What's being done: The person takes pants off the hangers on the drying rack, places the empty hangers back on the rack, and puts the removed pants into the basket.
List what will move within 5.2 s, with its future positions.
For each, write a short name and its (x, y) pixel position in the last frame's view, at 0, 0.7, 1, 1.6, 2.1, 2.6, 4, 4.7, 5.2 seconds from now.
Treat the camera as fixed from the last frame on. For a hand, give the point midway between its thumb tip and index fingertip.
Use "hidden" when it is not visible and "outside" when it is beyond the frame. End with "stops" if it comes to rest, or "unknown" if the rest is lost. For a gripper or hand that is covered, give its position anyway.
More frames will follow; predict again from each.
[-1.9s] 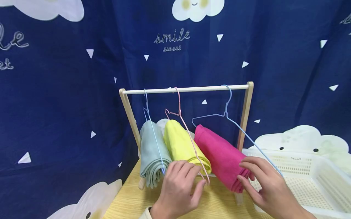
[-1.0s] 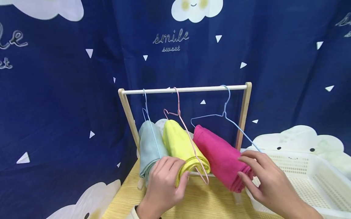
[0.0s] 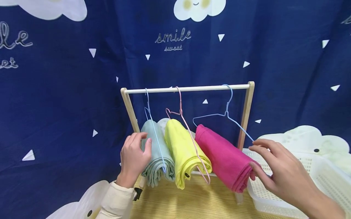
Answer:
left hand: (150, 137) (143, 135) (139, 130) (133, 125) (133, 117) (134, 112) stops
right hand: (251, 156) (254, 156) (255, 156) (253, 156) (250, 155) (252, 154) (249, 154) (238, 142) (236, 128)

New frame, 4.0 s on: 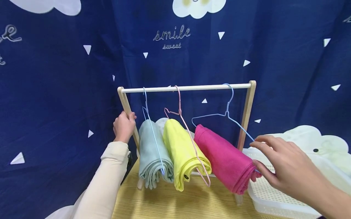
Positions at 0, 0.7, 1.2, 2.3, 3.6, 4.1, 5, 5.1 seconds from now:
right hand: (252, 155) (239, 143) (237, 128) (231, 117) (227, 118) stops

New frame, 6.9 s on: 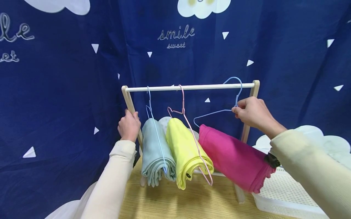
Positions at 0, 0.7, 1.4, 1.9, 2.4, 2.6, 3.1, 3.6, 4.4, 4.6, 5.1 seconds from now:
blue wire hanger: (233, 109) (239, 107) (244, 109) (250, 111) (256, 115) (258, 116) (265, 119) (272, 125) (272, 132) (271, 135) (270, 136)
folded magenta pants: (235, 158) (240, 157) (243, 160) (249, 163) (256, 168) (257, 168) (264, 174) (269, 180) (273, 188) (273, 189) (270, 191)
right hand: (235, 113) (246, 108) (246, 112) (253, 113) (259, 118) (260, 118) (268, 121) (275, 127) (269, 135) (271, 139) (273, 142)

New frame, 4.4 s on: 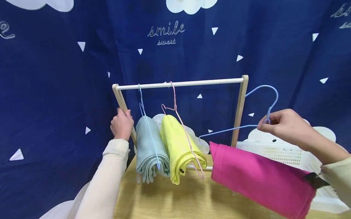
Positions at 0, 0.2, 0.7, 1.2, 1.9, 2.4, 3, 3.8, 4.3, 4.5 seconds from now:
blue wire hanger: (261, 125) (260, 128) (259, 129) (266, 133) (261, 145) (260, 147) (260, 149) (258, 147) (251, 143) (247, 143)
folded magenta pants: (262, 179) (262, 180) (259, 182) (264, 187) (266, 198) (264, 199) (263, 199) (260, 198) (255, 201) (252, 203)
right hand: (258, 129) (259, 132) (262, 135) (271, 138) (260, 146) (261, 148) (259, 150) (257, 147) (252, 143) (247, 143)

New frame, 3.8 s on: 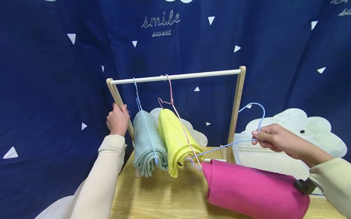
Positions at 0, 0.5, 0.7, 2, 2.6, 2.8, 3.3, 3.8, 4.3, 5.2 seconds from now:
blue wire hanger: (255, 139) (248, 136) (244, 136) (254, 137) (257, 139) (257, 139) (258, 140) stops
folded magenta pants: (257, 189) (252, 192) (249, 194) (256, 192) stops
left hand: (124, 106) (125, 106) (125, 106) (127, 113) (173, 135) (185, 152) (217, 199) (212, 184) (212, 178) (220, 179)
right hand: (254, 140) (249, 136) (244, 136) (253, 137) (255, 138) (256, 139) (257, 139) stops

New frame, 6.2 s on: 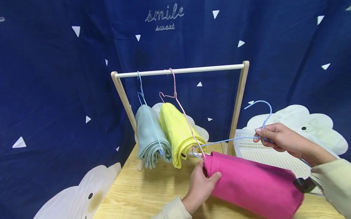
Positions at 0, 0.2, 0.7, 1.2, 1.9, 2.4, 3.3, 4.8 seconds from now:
left hand: (218, 168) (217, 168) (216, 168) (217, 166) (222, 167) (224, 169) (223, 167) (228, 173)

